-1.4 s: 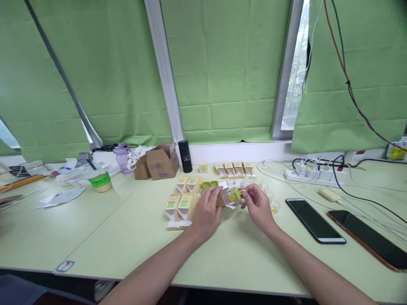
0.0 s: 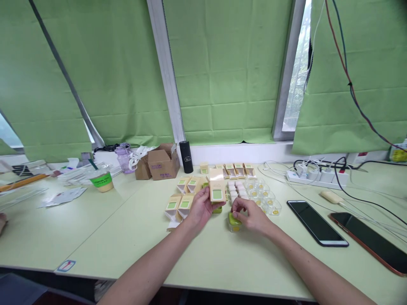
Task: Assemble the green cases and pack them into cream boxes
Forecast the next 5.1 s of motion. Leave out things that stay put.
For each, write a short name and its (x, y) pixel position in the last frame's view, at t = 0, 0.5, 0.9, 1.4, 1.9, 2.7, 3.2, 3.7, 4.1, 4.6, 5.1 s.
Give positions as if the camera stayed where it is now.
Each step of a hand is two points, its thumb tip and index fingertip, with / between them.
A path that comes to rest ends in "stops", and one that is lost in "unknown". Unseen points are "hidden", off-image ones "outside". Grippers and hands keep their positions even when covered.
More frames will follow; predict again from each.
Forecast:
cream cardboard box with green label: (217, 188) (224, 193) (230, 190) (231, 188) (231, 189) (230, 192) (232, 190) (233, 188) (233, 188) (232, 189) (230, 187)
left hand: (213, 189)/(214, 187) (217, 189)/(219, 183) (218, 190)/(219, 184) (229, 202)/(225, 187) (226, 201)/(224, 188) (225, 204)/(224, 190) (223, 203)/(224, 187) (228, 201)/(224, 188) (219, 196)/(224, 188) (227, 199)/(223, 190) (225, 196)/(221, 189)
right hand: (235, 213)/(234, 215) (232, 199)/(228, 196) (235, 195)/(230, 195) (236, 193)/(233, 192) (234, 196)/(231, 192) (232, 199)/(232, 194) (236, 195)/(234, 194) (237, 193)/(234, 193) (238, 192)/(235, 196) (236, 193)/(234, 194) (234, 196)/(235, 188)

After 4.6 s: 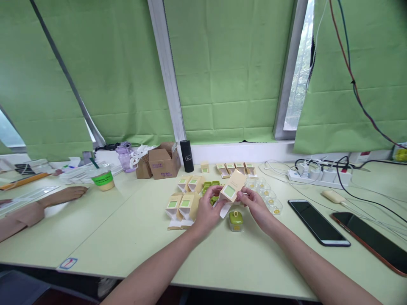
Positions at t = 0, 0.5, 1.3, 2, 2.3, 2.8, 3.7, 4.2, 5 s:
cream cardboard box with green label: (233, 188) (231, 186) (231, 188) (237, 196) (240, 202) (239, 198) (232, 184) (216, 170) (213, 166)
left hand: (228, 198)/(224, 189) (226, 195)/(222, 188) (222, 190)/(218, 191) (222, 201)/(227, 200) (219, 202)/(228, 203) (221, 201)/(228, 198) (224, 188)/(222, 192) (210, 168)/(208, 177) (214, 165)/(210, 167)
right hand: (237, 192)/(235, 193) (235, 195)/(236, 187) (232, 201)/(227, 196) (235, 198)/(234, 192) (242, 196)/(239, 188) (241, 199)/(238, 189) (237, 191)/(232, 193) (241, 190)/(237, 192) (240, 191)/(237, 194)

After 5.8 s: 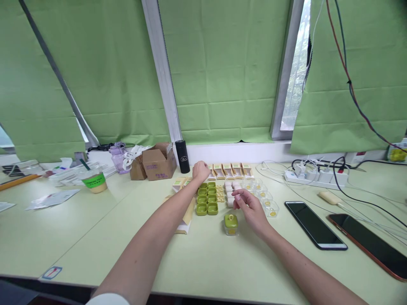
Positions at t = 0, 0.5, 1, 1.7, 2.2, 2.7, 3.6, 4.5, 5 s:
green case cap: (231, 220) (231, 220) (231, 222) (225, 202) (226, 201) (229, 198) (228, 196) (223, 201) (224, 205)
clear case cover with yellow sticker: (231, 230) (231, 230) (232, 231) (227, 209) (226, 208) (231, 200) (231, 200) (229, 203) (228, 208)
cream ring handle: (231, 218) (231, 218) (231, 218) (222, 195) (221, 196) hidden hidden (218, 199) (219, 201)
left hand: (208, 169)/(208, 169) (226, 208)/(228, 204) (233, 233)/(233, 217) (226, 206)/(223, 197) (219, 198)/(220, 196) (221, 202)/(222, 194) (220, 201)/(222, 194) (219, 199)/(219, 197) (217, 201)/(217, 206)
right hand: (235, 195)/(232, 197) (236, 195)/(235, 199) (235, 197)/(236, 197) (230, 205)/(230, 197) (229, 207)/(226, 198) (236, 198)/(228, 200) (233, 203)/(233, 191) (226, 209)/(230, 192) (225, 215)/(226, 195)

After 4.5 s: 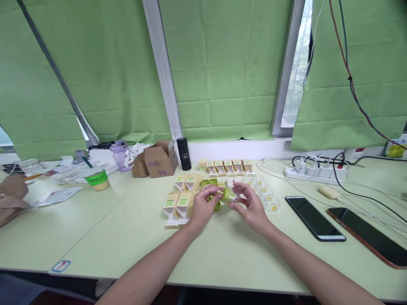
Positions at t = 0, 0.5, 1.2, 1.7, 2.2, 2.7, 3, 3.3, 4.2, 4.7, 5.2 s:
green case cap: (226, 195) (227, 199) (220, 189) (215, 192) (214, 190) (214, 191) (215, 191) (215, 190) (227, 191) (231, 191) (228, 193)
clear case cover with yellow sticker: (232, 197) (232, 202) (234, 198) (253, 198) (275, 208) (276, 213) (277, 215) (278, 215) (280, 217) stops
white case insert: hidden hidden (225, 192) (221, 194) (219, 192) (220, 193) (221, 194) (220, 193) (233, 190) (236, 187) (234, 193)
cream ring handle: (221, 193) (222, 196) (213, 187) (209, 190) (208, 188) (209, 188) (210, 189) (210, 189) (221, 195) hidden hidden
left hand: (222, 193)/(222, 191) (220, 195)/(221, 200) (212, 189)/(212, 192) (211, 186)/(209, 192) (211, 186)/(208, 192) (212, 187)/(208, 192) (213, 187)/(210, 193) (212, 189)/(209, 195) (220, 191)/(221, 195) (220, 191)/(221, 197) (223, 193)/(221, 190)
right hand: (230, 203)/(233, 187) (229, 208)/(229, 189) (234, 204)/(233, 190) (251, 189)/(251, 190) (282, 210)/(282, 213) (288, 219)/(284, 221) (286, 212)/(281, 201) (256, 199)/(246, 191) (233, 191)/(229, 187) (237, 190)/(236, 186) (230, 199)/(234, 189)

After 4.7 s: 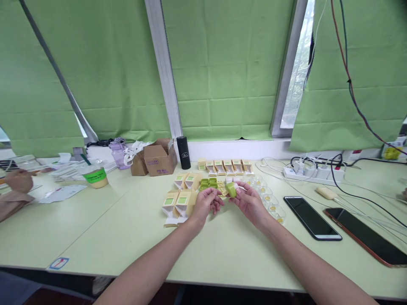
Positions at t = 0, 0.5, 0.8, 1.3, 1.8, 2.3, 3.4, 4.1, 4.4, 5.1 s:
green case cap: (231, 190) (228, 192) (226, 194) (227, 198) hidden hidden (223, 193) (215, 190) stops
white case insert: (235, 186) (233, 192) (230, 193) (227, 195) (227, 196) (226, 195) (229, 194) (241, 182) (242, 181) (240, 190)
left hand: (220, 190)/(220, 195) (223, 192)/(220, 189) (226, 193)/(224, 187) (226, 194)/(226, 188) (225, 197)/(227, 190) (222, 194)/(227, 191) (227, 196)/(224, 189) (220, 190)/(217, 182) stops
right hand: (237, 189)/(235, 185) (230, 198)/(234, 188) (227, 200)/(231, 189) (227, 201)/(226, 189) (227, 201)/(222, 192) (228, 200)/(222, 192) (227, 193)/(226, 190) (244, 181)/(240, 182) (244, 181)/(241, 178) (241, 195)/(236, 183)

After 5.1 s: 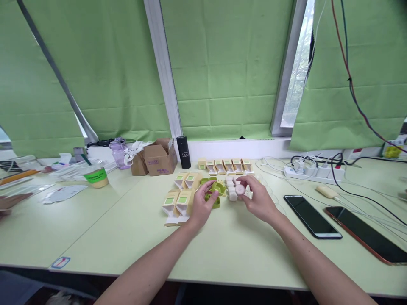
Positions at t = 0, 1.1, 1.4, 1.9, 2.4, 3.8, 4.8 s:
green case cap: (215, 188) (215, 188) (216, 188) (222, 190) (229, 194) stops
white case insert: (240, 190) (243, 201) (244, 200) hidden hidden hidden hidden
left hand: (220, 190)/(216, 181) (220, 191)/(217, 182) (221, 192)/(218, 183) (225, 196)/(218, 186) (231, 199)/(223, 193) (224, 197)/(223, 191) (222, 197)/(222, 199)
right hand: (241, 194)/(236, 183) (251, 202)/(243, 198) (248, 199)/(240, 191) (231, 203)/(228, 188) (230, 202)/(230, 188) (228, 201)/(229, 189) (226, 205)/(225, 192)

